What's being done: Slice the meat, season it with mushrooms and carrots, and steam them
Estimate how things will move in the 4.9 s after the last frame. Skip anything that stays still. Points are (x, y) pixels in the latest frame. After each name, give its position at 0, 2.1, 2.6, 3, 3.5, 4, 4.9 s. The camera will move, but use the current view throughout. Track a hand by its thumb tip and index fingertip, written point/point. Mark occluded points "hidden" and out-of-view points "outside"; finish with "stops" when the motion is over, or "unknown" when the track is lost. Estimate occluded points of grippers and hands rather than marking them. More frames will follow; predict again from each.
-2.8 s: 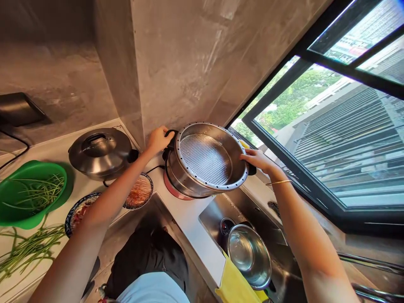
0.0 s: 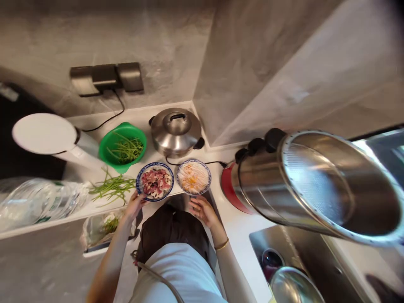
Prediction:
steel steamer tray: (178, 153) (177, 143) (163, 134) (305, 191) outside (386, 222) (364, 209)
domed steel lid: (176, 129) (178, 127) (168, 109) (388, 155) outside outside outside
blue patterned plate of meat and mushrooms: (155, 181) (341, 177) (341, 177) hidden hidden hidden hidden
right hand: (195, 199)/(196, 196) (197, 134)/(204, 132) (211, 157)/(236, 133) unknown

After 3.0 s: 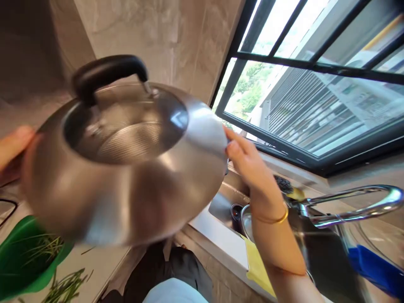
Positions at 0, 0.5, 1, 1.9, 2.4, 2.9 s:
steel steamer tray: (129, 181) (203, 157) (203, 158) (197, 157) (193, 158) (199, 156)
domed steel lid: (126, 151) (211, 124) (207, 125) (203, 126) (199, 127) (203, 125)
right hand: (224, 142)/(210, 125) (254, 125)/(240, 126) (248, 126)/(234, 130) (240, 126)/(231, 129) (244, 133)/(235, 135) unknown

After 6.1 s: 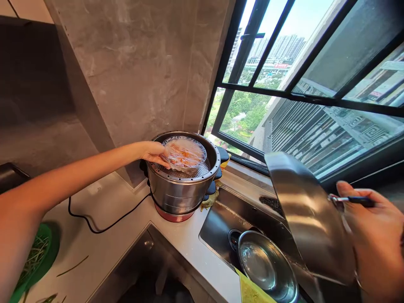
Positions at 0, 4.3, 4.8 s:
black power cord with plug: (96, 231) (80, 216) (82, 214)

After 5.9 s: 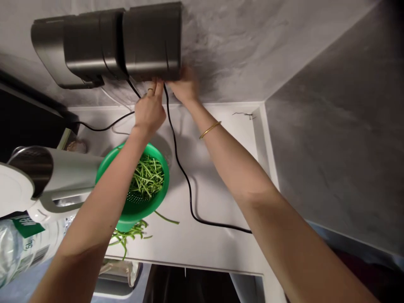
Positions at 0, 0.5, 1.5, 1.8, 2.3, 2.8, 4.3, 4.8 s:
black power cord with plug: (191, 195) (176, 196) (176, 196) (176, 196) hidden hidden hidden hidden
left hand: (165, 102)/(166, 79) (148, 256)/(146, 226) outside outside outside outside unknown
right hand: (165, 78)/(173, 78) (168, 86)/(174, 99) unknown

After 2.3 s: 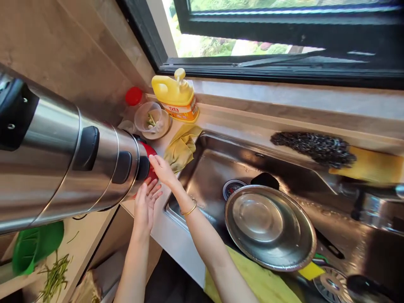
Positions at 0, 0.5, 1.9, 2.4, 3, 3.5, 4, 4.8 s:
red and black steamer dial: hidden (146, 146) (150, 167) stops
left hand: (145, 183)/(152, 178) (129, 202)/(134, 200) unknown
right hand: (150, 158)/(149, 165) (141, 183)/(143, 191) (149, 173)/(151, 165) (148, 175)/(152, 166) (145, 168)/(148, 170) (147, 169)/(149, 164) (144, 168)/(149, 168) (146, 167)/(147, 167)

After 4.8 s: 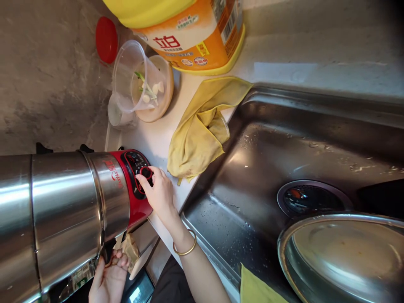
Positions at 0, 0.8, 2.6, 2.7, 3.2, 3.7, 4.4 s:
black power cord with plug: hidden hidden (93, 190) (93, 192) (99, 197) (99, 197) hidden
red and black steamer dial: (146, 174) (142, 166) hidden hidden hidden hidden (102, 141)
left hand: (105, 256)/(113, 253) (109, 249)/(117, 246) (67, 175)/(68, 174) (66, 176)/(67, 175) (73, 175)/(71, 175) (72, 258)/(95, 250) (63, 274)/(119, 238)
right hand: (139, 175)/(145, 169) (140, 167)/(147, 162) (79, 219)/(87, 213) (80, 219)/(87, 214) (86, 227)/(94, 222) (131, 210)/(152, 188) (93, 245)/(127, 201)

